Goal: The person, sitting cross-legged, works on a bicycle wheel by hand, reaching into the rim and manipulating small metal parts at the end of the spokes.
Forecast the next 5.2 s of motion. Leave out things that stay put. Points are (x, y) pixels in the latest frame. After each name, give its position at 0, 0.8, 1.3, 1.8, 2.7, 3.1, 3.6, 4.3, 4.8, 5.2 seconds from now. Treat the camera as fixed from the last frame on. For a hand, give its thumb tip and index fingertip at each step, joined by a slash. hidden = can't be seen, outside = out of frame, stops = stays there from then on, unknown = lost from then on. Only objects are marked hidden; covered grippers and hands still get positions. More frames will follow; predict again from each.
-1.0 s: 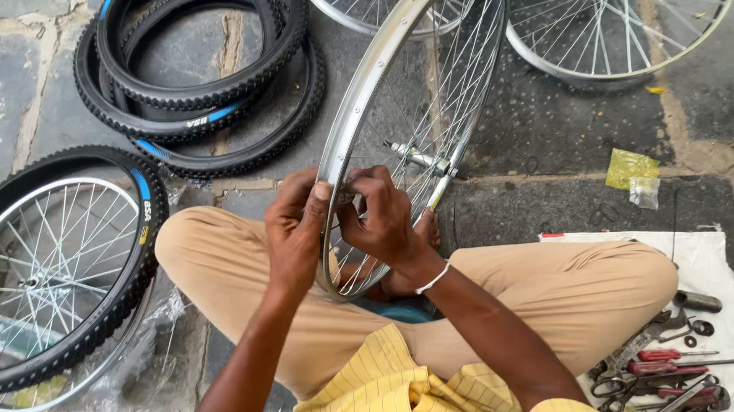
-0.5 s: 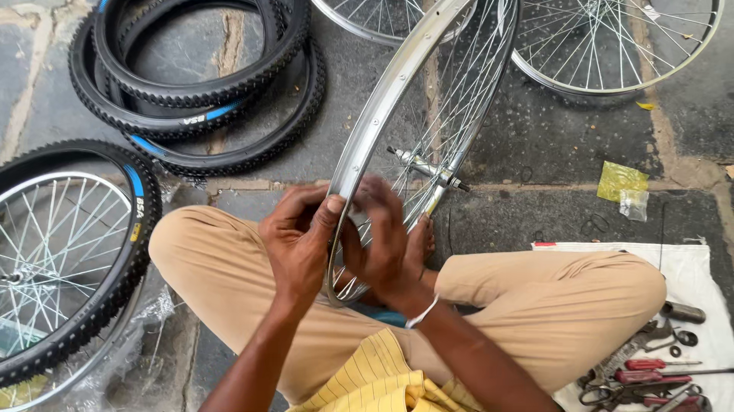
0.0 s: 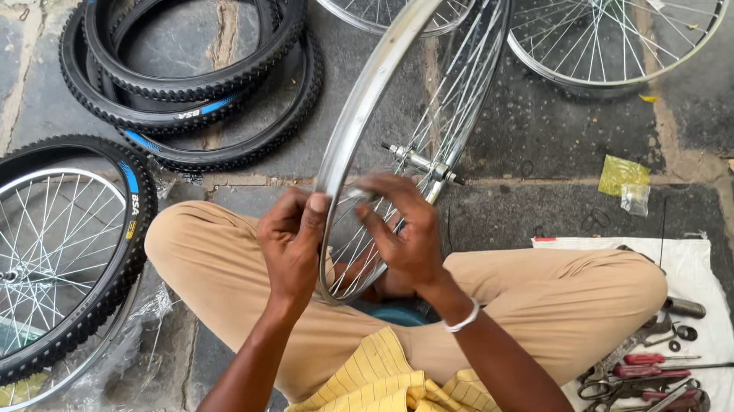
small round metal spoke key: (360, 195) (356, 198) (339, 205) (351, 201) (347, 200) (350, 205) (347, 199) (365, 186) (332, 198) (349, 189)
left hand: (319, 196)/(322, 217) (292, 171)/(327, 184) (317, 197)/(317, 203) (329, 175)/(336, 191) (325, 195)/(333, 199) (327, 193)/(336, 199) (324, 187)/(338, 194) (319, 161)/(313, 198) (307, 189)/(312, 193) (329, 187)/(343, 187)
right hand: (357, 203)/(363, 174) (350, 216)/(366, 199) (339, 224)/(328, 184) (340, 215)/(351, 195) (344, 211)/(350, 186) (351, 217)/(351, 182) (341, 225)/(350, 198) (363, 199)/(365, 182) (333, 214)/(320, 180) (339, 207)/(350, 191)

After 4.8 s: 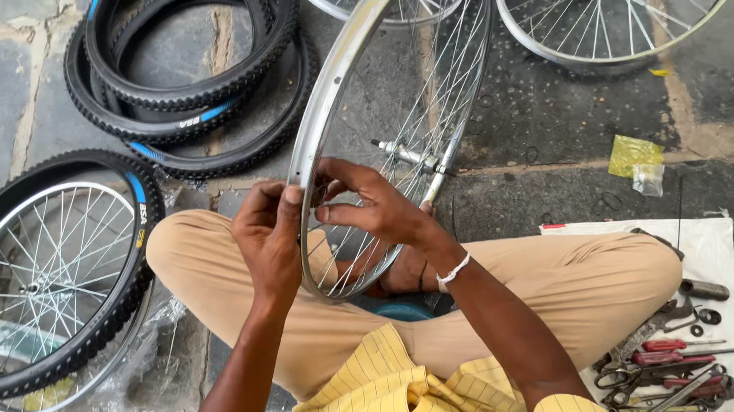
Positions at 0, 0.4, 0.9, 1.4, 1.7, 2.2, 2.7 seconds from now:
bare silver spoked bicycle wheel: (397, 137) (400, 139) (412, 133) (393, 131) (398, 135) (398, 135) (403, 132)
small round metal spoke key: (320, 197) (337, 187) (349, 187) (368, 164) (345, 199) (351, 191) (359, 179)
left hand: (293, 189)/(300, 193) (313, 186)/(330, 185) (321, 184)/(320, 175) (316, 147)/(306, 185) (318, 189)/(327, 190) (325, 178)/(341, 185) (314, 192)/(323, 178)
right hand: (322, 213)/(307, 179) (329, 205)/(338, 188) (334, 182)/(349, 164) (360, 182)/(378, 156) (341, 219)/(337, 183) (345, 207)/(352, 183) (358, 178)/(368, 164)

